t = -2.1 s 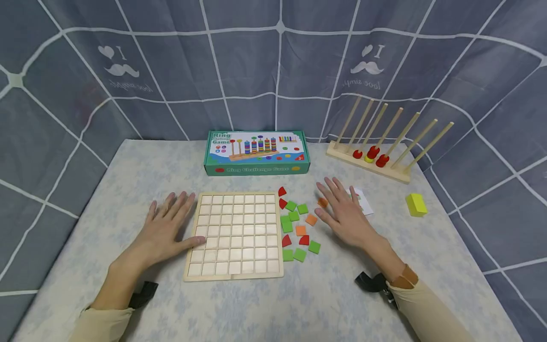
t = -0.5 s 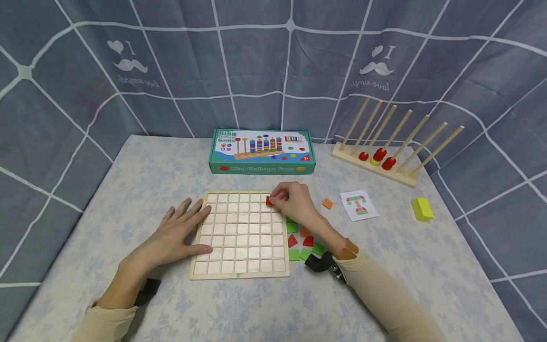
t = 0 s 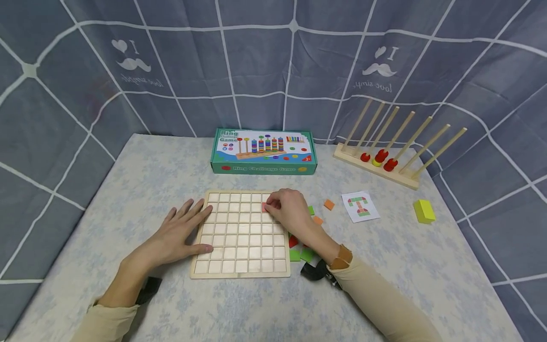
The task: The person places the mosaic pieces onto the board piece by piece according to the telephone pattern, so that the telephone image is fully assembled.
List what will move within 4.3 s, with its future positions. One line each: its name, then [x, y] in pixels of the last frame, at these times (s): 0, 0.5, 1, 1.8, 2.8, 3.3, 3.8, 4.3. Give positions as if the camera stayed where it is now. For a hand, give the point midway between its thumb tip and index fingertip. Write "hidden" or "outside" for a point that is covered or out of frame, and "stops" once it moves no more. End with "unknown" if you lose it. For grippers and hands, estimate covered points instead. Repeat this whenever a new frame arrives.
red quarter-circle tile: [289, 205] [289, 205] [290, 202] [278, 199] [224, 206] stops
right hand: [262, 207] [276, 195] [283, 202] [272, 199] [219, 202] [220, 208] [268, 200] [315, 193]

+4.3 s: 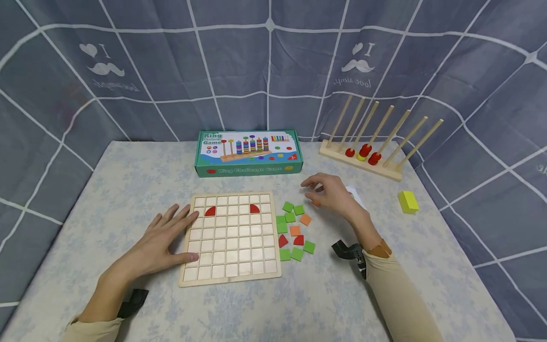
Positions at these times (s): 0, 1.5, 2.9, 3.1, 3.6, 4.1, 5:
orange square tile: [316, 202] [240, 212] [232, 220] stops
green square tile: [288, 206] [288, 206] [288, 206] [288, 206] [288, 206] [281, 201] [229, 205]
right hand: [302, 191] [233, 214] [264, 202] [275, 199] [284, 207] [276, 202] [225, 208]

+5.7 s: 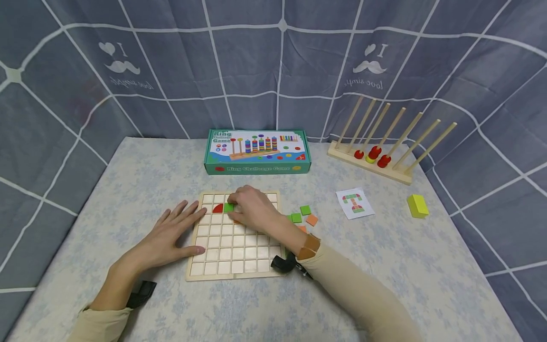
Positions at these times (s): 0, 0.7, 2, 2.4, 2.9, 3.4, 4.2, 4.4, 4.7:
green square tile: [305, 210] hidden [296, 201] [267, 198] [243, 205] stops
right hand: [225, 210] [272, 196] [290, 202] [259, 201] [234, 207] [237, 211] [266, 205] [279, 207] [291, 214]

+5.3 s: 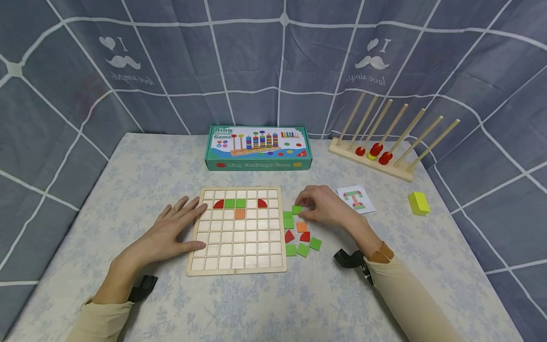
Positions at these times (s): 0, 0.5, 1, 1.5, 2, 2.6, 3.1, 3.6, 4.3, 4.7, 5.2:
green square tile: [297, 209] [283, 200] [257, 200] [251, 203] stops
green square tile: [289, 223] [289, 223] [289, 223] [289, 223] [289, 223] [289, 223] [289, 217] [288, 211] [267, 210] [263, 214] [262, 213]
right hand: [294, 211] [280, 202] [254, 202] [248, 205] [265, 203] [284, 215] [284, 215] [283, 214] [262, 213] stops

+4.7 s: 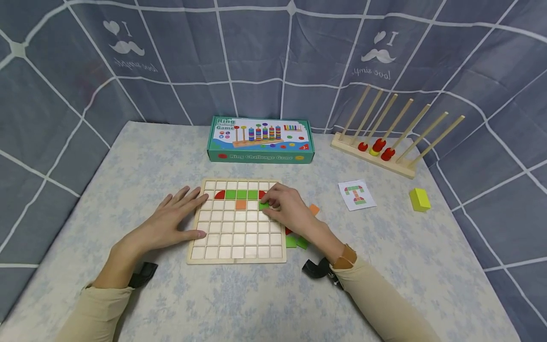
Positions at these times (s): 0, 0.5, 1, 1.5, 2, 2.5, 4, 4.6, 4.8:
green square tile: [288, 207] [288, 207] [288, 207] [290, 205] [260, 194] [230, 198] [218, 205] stops
right hand: [259, 208] [262, 205] [279, 206] [284, 207] [255, 196] [223, 201] [235, 200] [280, 197] [291, 196]

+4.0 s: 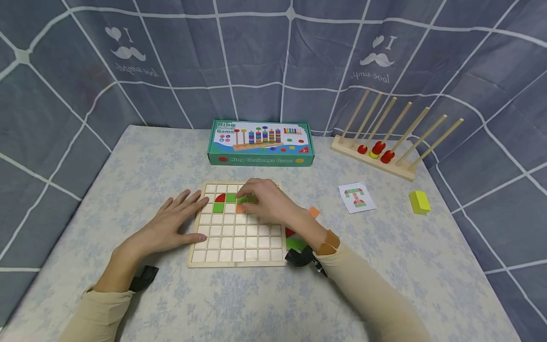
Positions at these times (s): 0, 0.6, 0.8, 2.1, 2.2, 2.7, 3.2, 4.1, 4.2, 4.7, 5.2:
orange square tile: [314, 212] [314, 212] [314, 212] [287, 205] [278, 205] [248, 212] [241, 217] stops
right hand: [235, 203] [280, 199] [291, 198] [279, 206] [271, 207] [241, 215] [237, 223] [265, 218] [273, 216] [294, 219] [297, 219]

